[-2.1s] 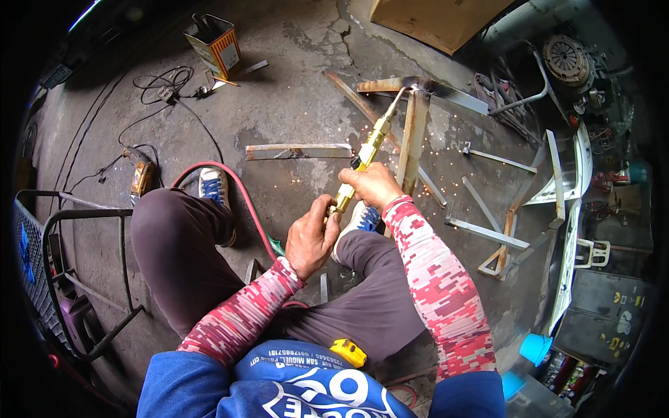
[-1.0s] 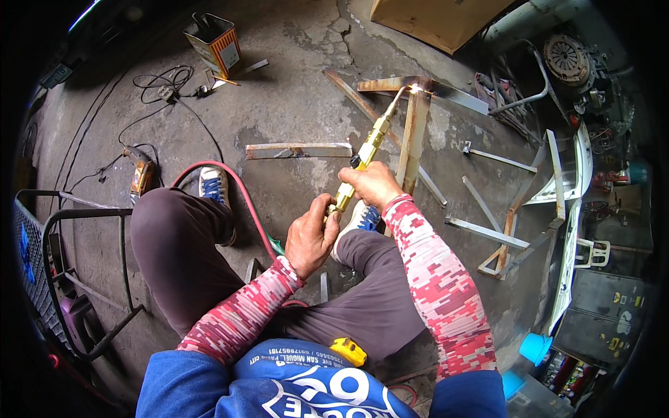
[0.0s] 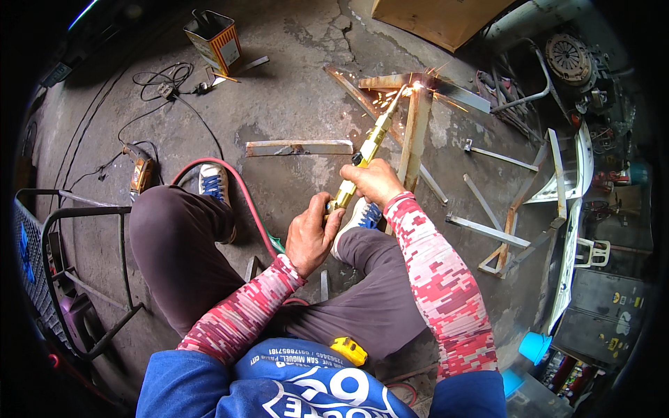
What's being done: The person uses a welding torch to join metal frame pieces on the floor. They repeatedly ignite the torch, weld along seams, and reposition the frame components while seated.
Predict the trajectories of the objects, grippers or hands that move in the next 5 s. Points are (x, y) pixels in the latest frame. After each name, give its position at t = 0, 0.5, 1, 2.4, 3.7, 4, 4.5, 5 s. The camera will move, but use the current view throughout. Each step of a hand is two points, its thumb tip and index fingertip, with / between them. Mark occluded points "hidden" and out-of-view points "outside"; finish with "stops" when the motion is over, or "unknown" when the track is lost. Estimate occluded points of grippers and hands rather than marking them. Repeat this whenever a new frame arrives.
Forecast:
brass gas torch: (371, 144) (371, 144) (370, 144) (368, 143) (232, 69) (241, 62) (189, 83) (194, 97)
long rusty angle bar: (414, 143) (414, 143) (414, 143) (414, 143) (401, 152) (403, 160) (433, 189) (415, 214)
rusty braced metal frame: (425, 84) (425, 84) (425, 84) (425, 84) (430, 89) (434, 92) (394, 135) (394, 135)
left hand: (338, 211)/(330, 198) (339, 211)/(329, 198) (339, 209)/(330, 198) (334, 208)/(332, 194) (175, 98)/(203, 104) (177, 94)/(212, 97) (150, 119)/(185, 117) (161, 118)/(193, 121)
right hand: (344, 171)/(352, 185) (344, 171)/(351, 184) (344, 171)/(351, 184) (341, 168)/(349, 180) (379, 198)/(400, 202) (385, 211)/(397, 212) (414, 230)/(427, 214) (388, 267)/(403, 268)

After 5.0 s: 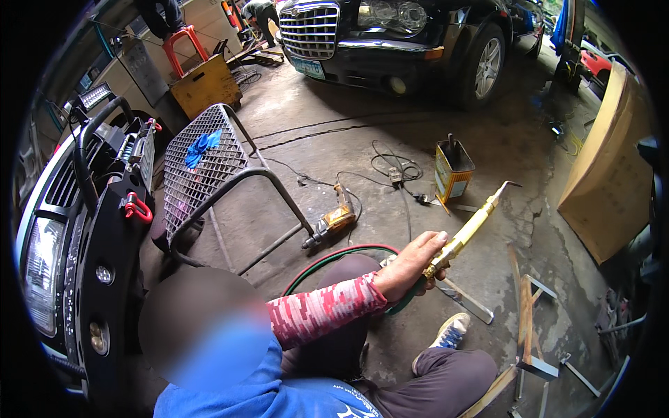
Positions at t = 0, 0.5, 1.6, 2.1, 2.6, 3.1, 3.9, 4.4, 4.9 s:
brass gas torch: (463, 236) (469, 241) (467, 233) (455, 229) (436, 225) (431, 215) (416, 217) (438, 216) (433, 221)
long rusty angle bar: (491, 394) (497, 396) (501, 417) (499, 349) (497, 288) (498, 310) stops
rusty braced metal frame: (531, 326) (531, 326) (531, 326) (531, 326) (531, 326) (531, 326) (509, 324) (510, 314) (507, 315)
left hand: (443, 233)/(448, 245) (453, 235)/(455, 250) (429, 224)/(441, 238) (419, 223)/(429, 236) (400, 212)/(405, 223) (393, 215)/(400, 214) (383, 203)/(396, 231) (408, 225)/(425, 224) (401, 219)/(402, 226)
right hand: outside outside outside (476, 392)/(488, 391) (478, 328)/(487, 330) (527, 305)/(529, 314) (522, 314)/(520, 324) (522, 306)/(520, 314) (525, 295)/(523, 301)

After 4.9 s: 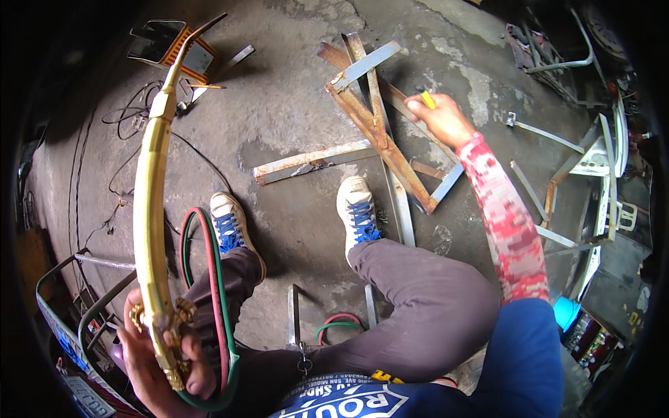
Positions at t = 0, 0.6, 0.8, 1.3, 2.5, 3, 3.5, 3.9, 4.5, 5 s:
brass gas torch: (151, 209) (182, 309) (244, 330) (256, 321) (279, 239) (318, 243) (344, 292) (342, 291) (219, 170) (273, 190)
yellow lighter: (428, 99) (312, 386) (302, 375) (314, 353) (286, 221) (495, 84) (512, 96) (502, 68) hidden hidden
left hand: (116, 325)/(133, 288) (169, 377)/(179, 332) (208, 387)/(212, 334) (221, 369)/(226, 323) (212, 346)/(223, 298) (293, 345)/(255, 299) (314, 351)/(289, 314) (311, 337)/(279, 297) (259, 278)/(228, 244) (281, 305)/(244, 250)
right hand: (409, 106)/(413, 113) (297, 393)/(303, 383) (295, 382)/(302, 369) (305, 360)/(318, 349) (268, 264)/(294, 242) (498, 83)/(486, 84) (524, 89)/(499, 88) (509, 64)/(489, 67) (212, 185)/(255, 192) (264, 154)/(303, 175)

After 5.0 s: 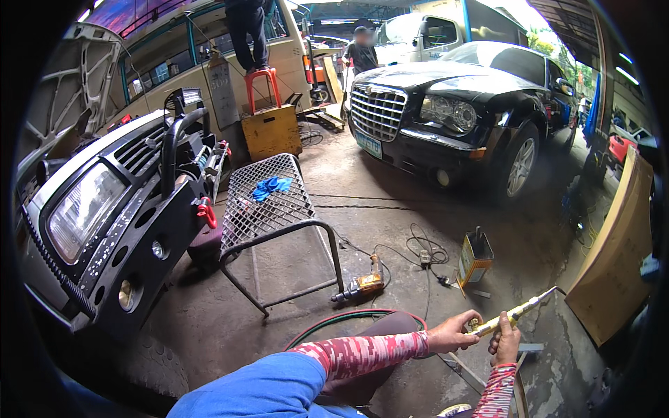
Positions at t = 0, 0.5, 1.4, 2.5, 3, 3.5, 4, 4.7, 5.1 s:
brass gas torch: (506, 318) (495, 336) (499, 366) (499, 349) (497, 335) (524, 319) (508, 315) stops
yellow lighter: hidden (553, 350) (560, 378) hidden (476, 341) (505, 326) (473, 335) stops
left hand: (479, 339)/(480, 325) (463, 359)/(471, 341) (453, 378)/(469, 363) (463, 352)/(463, 354) (461, 338)/(457, 345) (491, 315)/(493, 320) (478, 311)/(480, 322) (473, 315)/(475, 324) (478, 316)/(481, 325)
right hand: (509, 312)/(504, 327) (556, 351)/(554, 350) (561, 375)/(557, 377) (515, 361)/(513, 370) (467, 336)/(467, 345) (495, 322)/(494, 325) (470, 337)/(475, 333) (469, 342)/(473, 337) (473, 341)/(476, 338)

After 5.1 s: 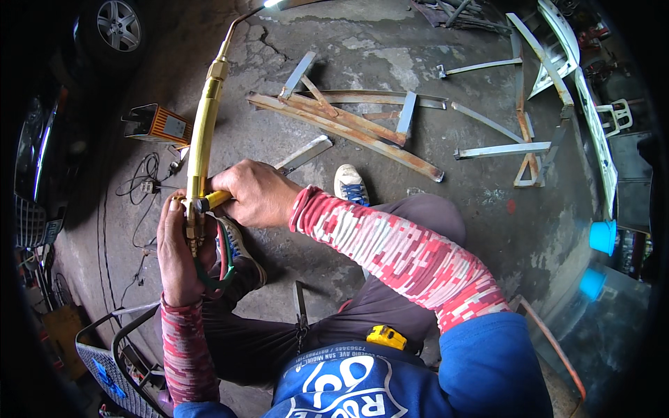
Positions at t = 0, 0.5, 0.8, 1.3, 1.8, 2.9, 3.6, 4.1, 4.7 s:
brass gas torch: (204, 131) (207, 130) (207, 137) (206, 134) (237, 131) (317, 145) (336, 144) stops
yellow lighter: (213, 200) (217, 200) (219, 199) (220, 194) (238, 144) (235, 99) (320, 146) stops
left hand: (175, 206)/(196, 195) (177, 203)/(195, 193) (177, 201)/(196, 192) (178, 198)/(198, 183) (201, 194)/(218, 184) (294, 164)/(292, 165) (315, 176)/(307, 170) (321, 170)/(312, 167) (320, 172)/(309, 167)
right hand: (221, 207)/(220, 196) (230, 204)/(221, 195) (232, 201)/(221, 195) (228, 196)/(220, 189) (219, 150)/(224, 166) (213, 105)/(212, 116) (312, 150)/(319, 161) (311, 146)/(308, 158) (307, 145)/(305, 158)

